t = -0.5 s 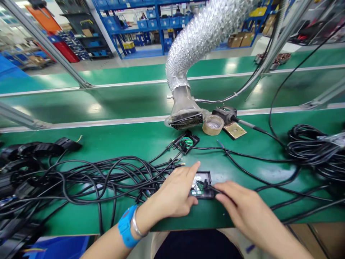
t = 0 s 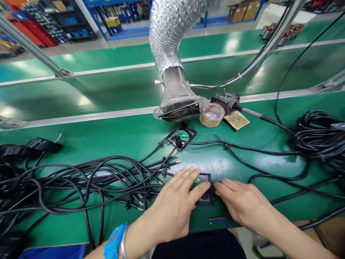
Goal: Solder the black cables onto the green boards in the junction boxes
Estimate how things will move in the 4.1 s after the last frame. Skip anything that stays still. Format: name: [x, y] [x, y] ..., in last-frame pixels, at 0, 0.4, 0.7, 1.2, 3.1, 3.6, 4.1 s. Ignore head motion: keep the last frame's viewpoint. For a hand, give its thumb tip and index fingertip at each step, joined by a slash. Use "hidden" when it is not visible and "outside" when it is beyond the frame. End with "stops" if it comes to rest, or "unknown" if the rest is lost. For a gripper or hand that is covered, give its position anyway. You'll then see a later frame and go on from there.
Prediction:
black junction box with green board: [199, 189] [198, 188] [194, 188] [192, 189] [185, 184] stops
left hand: [187, 209]/[208, 185] [194, 212]/[206, 184] [195, 210]/[208, 187] [170, 199]/[180, 184] [174, 189]/[180, 183] [181, 203]/[183, 204] [174, 190]/[181, 182]
right hand: [222, 190]/[215, 191] [227, 195]/[219, 196] [218, 192]/[217, 193] [201, 200]/[196, 196] [190, 193]/[187, 193] [150, 155]/[152, 136] [183, 195]/[182, 190]

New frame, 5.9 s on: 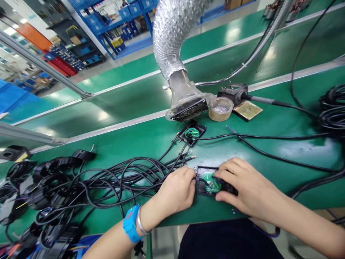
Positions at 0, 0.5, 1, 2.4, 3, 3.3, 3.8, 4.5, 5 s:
black junction box with green board: [211, 181] [212, 184] [209, 186] [213, 190] stops
black junction box with green board: [192, 133] [192, 133] [192, 133] [211, 153] stops
left hand: [192, 180]/[195, 181] [195, 185]/[194, 187] [196, 184]/[193, 189] [210, 162]/[216, 142] [211, 165]/[219, 150] [211, 165]/[221, 149] [211, 163]/[221, 149] [211, 165]/[221, 153] [197, 151]/[205, 140]
right hand: [216, 190]/[216, 178] [220, 199]/[217, 181] [196, 180]/[204, 184] [230, 146]/[228, 149] [236, 148]/[231, 155] [240, 151]/[232, 156] [232, 152]/[228, 153] [229, 152]/[227, 152] [229, 150]/[224, 150]

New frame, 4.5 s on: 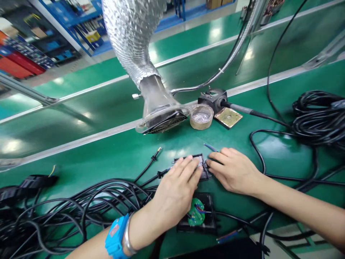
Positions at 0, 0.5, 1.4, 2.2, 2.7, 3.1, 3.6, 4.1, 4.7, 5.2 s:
black junction box with green board: [194, 168] [192, 170] [185, 160] [187, 162] [185, 160] [187, 159] [189, 161] [192, 159] [195, 160] [200, 163]
left hand: [193, 184]/[203, 168] [174, 173]/[183, 158] [172, 155]/[178, 156] [184, 170]/[182, 167] [178, 159]/[184, 158] [177, 153]/[182, 159] [185, 159]/[184, 159] [182, 150]/[185, 155] [183, 162]/[182, 162] [182, 161]/[182, 165]
right hand: [212, 167]/[209, 165] [210, 167]/[205, 165] [183, 170]/[181, 162] [187, 170]/[188, 171] [186, 165]/[185, 163] [187, 164]/[187, 165] [191, 160]/[193, 162] [189, 157]/[194, 161] [189, 160]/[190, 160] unknown

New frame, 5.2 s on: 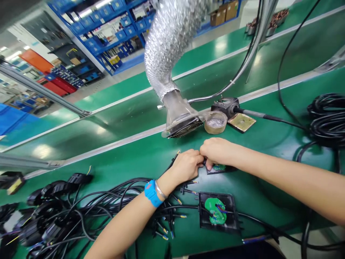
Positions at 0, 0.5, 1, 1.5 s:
left hand: [199, 163]/[200, 167] [200, 164]/[200, 167] [197, 162]/[198, 165] [197, 170]/[197, 162]

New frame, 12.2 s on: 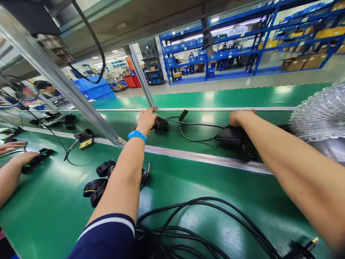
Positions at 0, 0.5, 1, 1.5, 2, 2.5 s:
coiled black cable bundle with power adapter: [251, 138] [252, 139] [255, 137] [243, 138] [237, 125] [232, 127]
bunch of round black lamps with wires: [158, 124] [153, 128] [150, 123] [145, 127] [140, 127] [135, 126]
left hand: [154, 118]/[158, 115] [151, 125]/[149, 121] [155, 129]/[151, 122] [169, 137]/[168, 133] [178, 152]/[179, 147] [142, 140]/[139, 137]
right hand: [223, 122]/[227, 118] [189, 139]/[192, 134] [208, 124]/[210, 117] [221, 158]/[222, 148] [230, 130]/[235, 124] [200, 143]/[202, 139]

